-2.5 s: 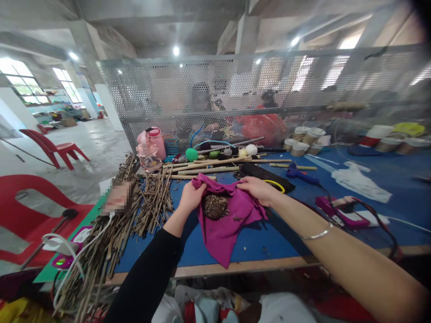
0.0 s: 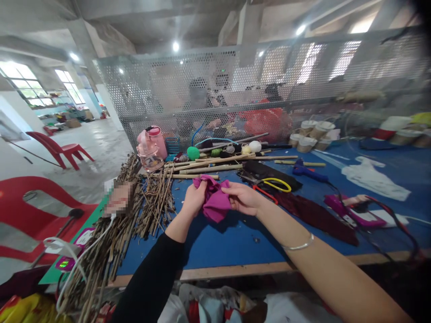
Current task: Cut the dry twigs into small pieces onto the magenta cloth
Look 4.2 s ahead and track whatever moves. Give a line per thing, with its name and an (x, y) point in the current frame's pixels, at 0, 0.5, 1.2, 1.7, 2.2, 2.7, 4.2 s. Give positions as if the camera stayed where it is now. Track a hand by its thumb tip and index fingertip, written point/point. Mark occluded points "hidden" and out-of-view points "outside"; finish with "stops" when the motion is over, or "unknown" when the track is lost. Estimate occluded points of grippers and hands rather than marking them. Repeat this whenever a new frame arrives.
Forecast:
magenta cloth: (215, 200) (214, 191) (215, 195) (223, 211) (220, 199) (230, 190) (225, 203)
right hand: (220, 191)/(219, 189) (229, 181)/(231, 180) (220, 208)/(223, 212) (221, 234)/(217, 225) (205, 218)/(203, 215) (219, 189)/(217, 185) (226, 186)/(227, 186)

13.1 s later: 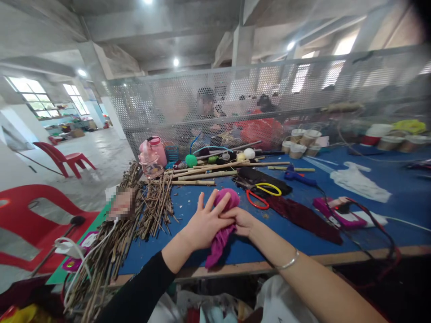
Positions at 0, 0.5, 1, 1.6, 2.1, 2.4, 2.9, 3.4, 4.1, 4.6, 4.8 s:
magenta cloth: (224, 223) (216, 204) (213, 207) (221, 217) (219, 220) (222, 220) (224, 217) (215, 211) (215, 211) (222, 208) (224, 211)
left hand: (222, 237)/(238, 225) (213, 199)/(211, 186) (207, 195)/(202, 181) (199, 184)/(202, 193) (213, 212)/(210, 192) (200, 239)/(209, 205) (197, 187)/(200, 193) (203, 184)/(200, 184) (198, 195)/(200, 195) (193, 194)/(195, 192) (197, 193)/(198, 193)

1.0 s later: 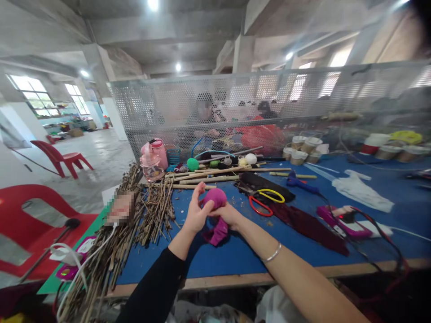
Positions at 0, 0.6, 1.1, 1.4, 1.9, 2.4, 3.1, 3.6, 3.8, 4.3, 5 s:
magenta cloth: (217, 214) (224, 223) (223, 227) (226, 227) (227, 224) (218, 217) (217, 217) (225, 214) (227, 218) (216, 223) (228, 222)
left hand: (211, 201)/(205, 186) (202, 189)/(204, 198) (216, 218)/(213, 197) (203, 247)/(213, 211) (199, 192)/(202, 198) (205, 189)/(202, 188) (201, 200)/(203, 201) (195, 199)/(197, 197) (199, 198)/(200, 198) (208, 205)/(205, 202) (207, 216)/(204, 206)
right hand: (206, 213)/(206, 210) (227, 197)/(214, 218) (228, 216)/(221, 219) (233, 224)/(226, 220) (237, 211)/(231, 210) (217, 221)/(224, 209) (215, 223)/(222, 217) (238, 194)/(236, 196) (234, 195)/(239, 195) (216, 215)/(221, 209) (249, 211)/(245, 204)

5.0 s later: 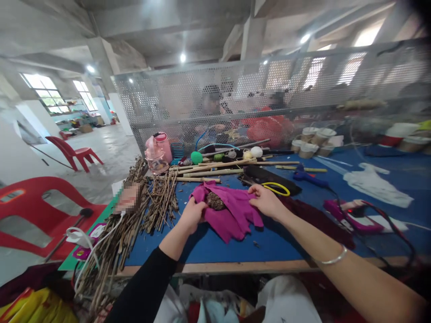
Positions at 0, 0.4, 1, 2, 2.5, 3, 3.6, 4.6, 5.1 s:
magenta cloth: (230, 213) (232, 223) (232, 225) (230, 220) (230, 220) (229, 219) (223, 214) (223, 223) (221, 222)
clump of brown twig clippings: (215, 201) (207, 209) (208, 210) (210, 202) (210, 202) (209, 201) (213, 199) stops
left hand: (209, 206)/(207, 197) (197, 209)/(197, 207) (196, 200)/(195, 193) (192, 196)/(185, 185) (193, 197)/(185, 185) (192, 197)/(185, 185) (197, 214)/(183, 198) (185, 225)/(186, 208) (192, 224)/(189, 213)
right hand: (252, 203)/(248, 196) (238, 192)/(242, 198) (215, 180)/(222, 182) (207, 192)/(214, 194) (214, 182)/(221, 189) (212, 185)/(222, 189) (254, 224)/(253, 216) (255, 214)/(246, 216) (259, 247)/(261, 255)

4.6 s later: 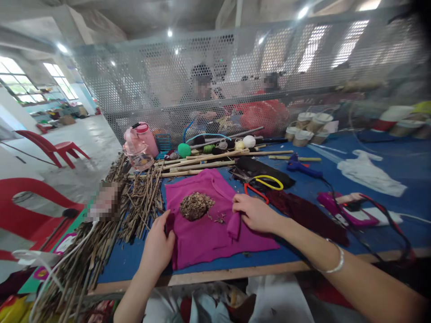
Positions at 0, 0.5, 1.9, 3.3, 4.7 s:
left hand: (169, 230)/(170, 211) (175, 230)/(172, 216) (200, 240)/(201, 237) (145, 195)/(144, 197) (188, 195)/(190, 203)
right hand: (245, 213)/(235, 216) (249, 253)/(250, 262) (215, 174)/(218, 173) (253, 177)/(254, 179) (216, 173)/(213, 179)

